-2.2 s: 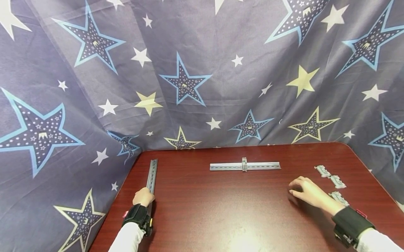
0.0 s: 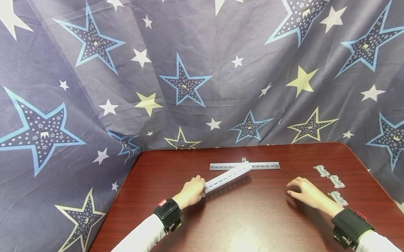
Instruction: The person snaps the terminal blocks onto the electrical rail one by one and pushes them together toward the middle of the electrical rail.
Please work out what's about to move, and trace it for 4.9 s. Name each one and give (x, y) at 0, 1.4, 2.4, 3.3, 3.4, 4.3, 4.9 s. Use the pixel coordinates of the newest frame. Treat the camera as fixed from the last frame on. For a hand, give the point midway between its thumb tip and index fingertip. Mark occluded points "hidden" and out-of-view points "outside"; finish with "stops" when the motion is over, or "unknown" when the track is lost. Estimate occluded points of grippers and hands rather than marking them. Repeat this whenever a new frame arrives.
slotted metal DIN rail: (220, 181) (242, 199) (243, 200) (241, 200) stops
left hand: (196, 190) (215, 201) (216, 201) (203, 200) stops
right hand: (278, 189) (279, 191) (273, 194) (260, 196) (260, 196) (256, 199) (257, 199)

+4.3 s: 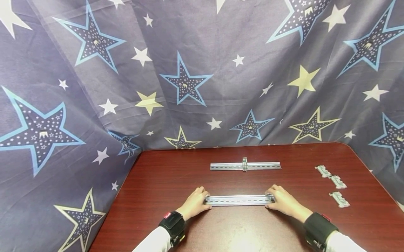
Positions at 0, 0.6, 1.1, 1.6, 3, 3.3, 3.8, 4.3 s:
slotted metal DIN rail: (239, 201) (239, 201) (244, 197) (246, 192) (252, 188) stops
left hand: (203, 201) (204, 201) (208, 197) (211, 193) (214, 188) stops
right hand: (257, 199) (258, 199) (262, 196) (264, 192) (271, 185) (282, 183) (304, 183) (322, 190)

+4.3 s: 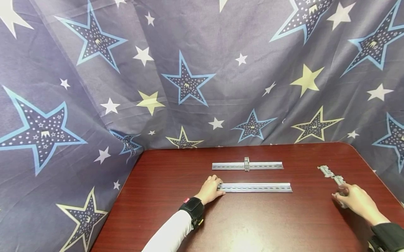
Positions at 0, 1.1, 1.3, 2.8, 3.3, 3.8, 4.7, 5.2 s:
grey terminal block: (342, 200) (340, 199) (340, 200) (335, 198) (321, 191) (303, 183) (270, 179) (256, 182)
right hand: (326, 191) (328, 196) (328, 196) (325, 194) (313, 187) (294, 180) (262, 175) (249, 178)

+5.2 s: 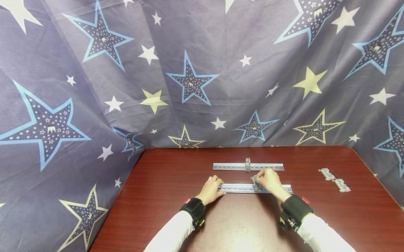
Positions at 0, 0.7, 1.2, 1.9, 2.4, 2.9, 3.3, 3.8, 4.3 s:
grey terminal block: (258, 182) (243, 185) (238, 187) (236, 187) (235, 187) stops
right hand: (250, 178) (236, 182) (231, 183) (228, 182) (228, 183) (225, 182) (225, 179) stops

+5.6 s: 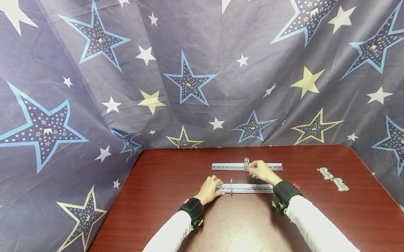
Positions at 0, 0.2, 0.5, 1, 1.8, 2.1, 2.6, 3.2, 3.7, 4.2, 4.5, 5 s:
grey terminal block: (326, 173) (326, 173) (326, 173) (326, 173) hidden hidden (323, 172) (322, 174) (320, 174) (319, 174) stops
right hand: (240, 169) (249, 166) (263, 165) (284, 168) (305, 168) (308, 169) (310, 171) (311, 172) (311, 172) (309, 172) (309, 172) (308, 175)

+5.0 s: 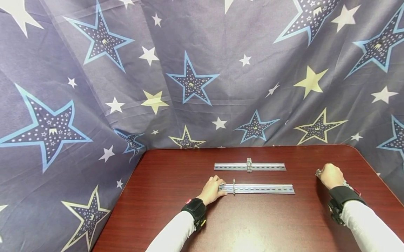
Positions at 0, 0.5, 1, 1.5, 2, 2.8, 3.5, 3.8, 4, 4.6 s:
grey terminal block: (321, 175) (318, 174) (306, 168) (298, 168) (289, 168) (270, 173) (257, 177) (253, 179) (251, 181) (247, 186)
right hand: (312, 175) (310, 173) (298, 167) (290, 166) (282, 165) (262, 170) (249, 176) (246, 178) (245, 179) (240, 184)

